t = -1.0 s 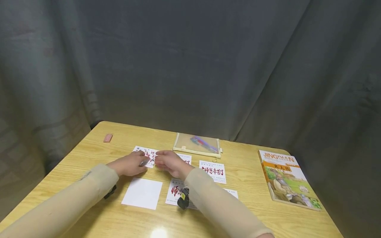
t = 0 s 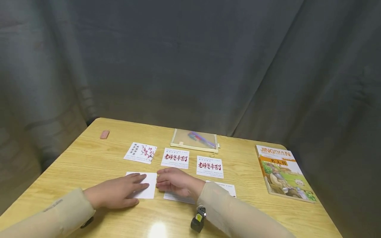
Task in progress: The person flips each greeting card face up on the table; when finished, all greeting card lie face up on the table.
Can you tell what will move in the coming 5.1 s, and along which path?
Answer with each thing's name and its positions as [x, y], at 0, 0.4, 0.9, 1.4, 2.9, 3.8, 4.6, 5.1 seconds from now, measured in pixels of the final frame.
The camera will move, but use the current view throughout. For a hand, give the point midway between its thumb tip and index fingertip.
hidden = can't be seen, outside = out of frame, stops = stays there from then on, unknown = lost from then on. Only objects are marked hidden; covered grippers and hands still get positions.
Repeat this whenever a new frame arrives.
white greeting card with pink flowers: [142, 184] [141, 185] [140, 184] [144, 174] [140, 181] [142, 155] [147, 179] [144, 179]
left hand: [144, 196] [145, 193] [146, 186] [141, 180] [143, 161] [124, 152] [149, 185] [148, 189]
right hand: [157, 179] [156, 178] [152, 180] [160, 170] [155, 173] [158, 165] [158, 178] [164, 163]

